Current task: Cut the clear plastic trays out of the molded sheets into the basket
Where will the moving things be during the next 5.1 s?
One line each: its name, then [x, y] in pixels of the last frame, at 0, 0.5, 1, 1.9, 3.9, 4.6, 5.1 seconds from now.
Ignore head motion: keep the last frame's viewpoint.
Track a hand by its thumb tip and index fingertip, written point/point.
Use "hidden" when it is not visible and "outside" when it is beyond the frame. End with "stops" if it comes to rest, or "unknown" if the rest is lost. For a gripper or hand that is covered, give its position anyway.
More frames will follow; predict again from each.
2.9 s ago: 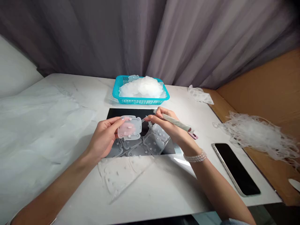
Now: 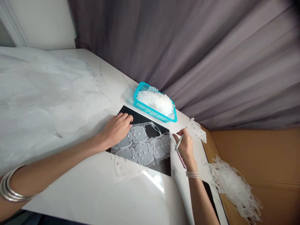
white craft knife: [179, 142] [153, 147] [149, 145] [135, 157] [173, 139] [171, 149] [178, 137]
clear plastic tray: [139, 134] [139, 134] [139, 134] [139, 134] [134, 127] [144, 125] [138, 128]
left hand: [130, 123]/[131, 124] [118, 142]/[132, 142] [118, 144]/[127, 144] [117, 145]/[126, 140] [143, 117]/[143, 119] [135, 114]/[142, 121] [133, 113]/[144, 122]
right hand: [175, 133]/[179, 136] [138, 135]/[135, 131] [134, 133]/[130, 133] [131, 140]/[127, 130] [159, 125]/[166, 133] [153, 127]/[163, 137] [160, 124]/[167, 132]

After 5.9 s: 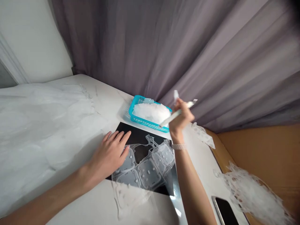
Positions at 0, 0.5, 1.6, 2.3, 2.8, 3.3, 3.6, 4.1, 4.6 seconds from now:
white craft knife: [177, 113] [177, 145] [163, 161] [132, 154] [132, 158] [119, 167] [141, 152] [162, 145] [157, 141]
clear molded plastic sheet: [142, 169] [136, 169] [139, 159] [141, 155] [141, 155] [141, 155] [141, 155] [139, 161] [137, 160]
clear plastic tray: [126, 161] [124, 159] [128, 143] [128, 143] [128, 143] [128, 143] [131, 140] [139, 145] [137, 144]
left hand: [127, 144]/[130, 132] [121, 146]/[120, 146] [117, 172]/[126, 157] [111, 177]/[120, 161] [111, 179]/[121, 162] [110, 179]/[121, 159] [112, 178]/[122, 155] [116, 162]/[121, 158] [127, 137]/[124, 144]
right hand: [175, 104]/[168, 110] [172, 135]/[175, 140] [149, 144]/[144, 141] [119, 145]/[118, 150] [121, 150]/[120, 159] [118, 152]/[113, 150] [132, 144]/[127, 141] [148, 140]/[144, 138] [142, 137]/[138, 136]

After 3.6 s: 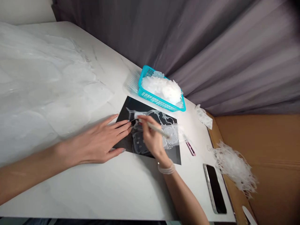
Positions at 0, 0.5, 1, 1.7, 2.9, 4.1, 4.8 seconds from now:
white craft knife: [155, 128] [182, 123] [177, 119] [190, 118] [175, 122] [175, 128] [172, 132]
clear molded plastic sheet: [153, 131] [152, 136] [152, 135] [158, 131] [160, 133] [162, 136] [162, 136]
clear plastic tray: [140, 116] [150, 121] [150, 120] [165, 115] [142, 125] [138, 120] [137, 121]
left hand: [126, 149]/[133, 129] [131, 136]/[134, 132] [142, 112]/[136, 119] [136, 106]/[129, 114] [151, 119]/[148, 120] [156, 122]/[149, 117] [153, 122]/[147, 117]
right hand: [145, 119]/[139, 117] [166, 117]/[160, 115] [161, 113]/[154, 113] [183, 112]/[182, 110] [161, 114]/[172, 119] [157, 127]/[169, 122] [157, 127]/[169, 124]

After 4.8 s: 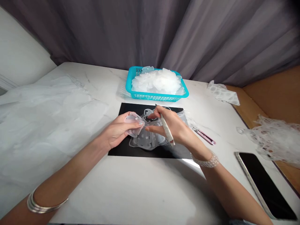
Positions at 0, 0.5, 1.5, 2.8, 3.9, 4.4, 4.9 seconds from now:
white craft knife: [165, 126] [166, 132] [168, 133] [192, 139] [183, 120] [186, 121] [186, 121]
clear plastic tray: [134, 124] [136, 127] [136, 129] [131, 127] [138, 121] [141, 122] [142, 126]
left hand: [144, 122]/[138, 118] [147, 125]/[141, 118] [146, 131]/[145, 120] [141, 124]/[134, 108] [124, 109]/[144, 112] [135, 122]/[145, 114] [133, 118]/[146, 117]
right hand: [149, 126]/[159, 120] [153, 125]/[160, 124] [150, 129]/[158, 126] [145, 130]/[171, 128] [152, 114]/[170, 116] [154, 118]/[173, 117] [153, 118]/[172, 117]

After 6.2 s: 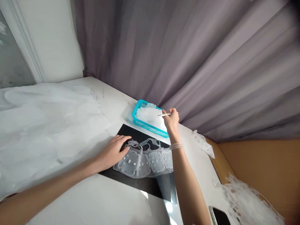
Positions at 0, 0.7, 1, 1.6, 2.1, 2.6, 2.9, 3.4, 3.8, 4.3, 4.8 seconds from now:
white craft knife: hidden [198, 169] [187, 167] [189, 169] [181, 176] [177, 169] [176, 168] [170, 164] [166, 179] [160, 178] [188, 165]
clear molded plastic sheet: [145, 160] [138, 165] [139, 167] [140, 165] [138, 160] [135, 154] stops
left hand: [131, 145]/[135, 137] [111, 151]/[114, 143] [142, 148]/[144, 145] [151, 146]/[150, 146] [144, 133]/[150, 130] [153, 164]/[157, 158] [152, 165]/[158, 160] [152, 165]/[157, 161] [152, 165]/[156, 160] [151, 165]/[156, 158] [151, 165]/[158, 160]

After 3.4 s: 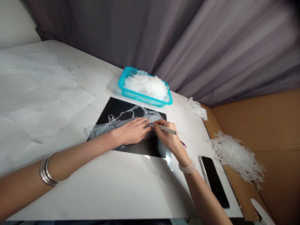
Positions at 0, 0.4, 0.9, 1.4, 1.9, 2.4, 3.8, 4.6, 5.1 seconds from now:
white craft knife: [164, 129] [160, 141] [155, 142] [182, 127] [177, 128] [174, 129] [155, 140] [152, 150] [139, 156]
clear molded plastic sheet: [126, 125] [126, 125] [126, 125] [126, 125] [126, 125] [126, 125] [132, 125] [128, 126] [128, 126]
left hand: [146, 133]/[152, 128] [147, 133]/[150, 128] [145, 133]/[150, 127] [146, 133]/[152, 128] [144, 133]/[151, 130] [146, 135]/[155, 131] [128, 143]/[134, 132] [127, 143]/[133, 134] [126, 142]/[132, 134]
right hand: [156, 124]/[153, 128] [154, 130]/[150, 131] [151, 127]/[145, 122] [167, 121]/[164, 119] [161, 122]/[158, 121] [159, 124]/[156, 122] [139, 129]/[136, 132] [137, 135]/[134, 141] [134, 135]/[131, 128]

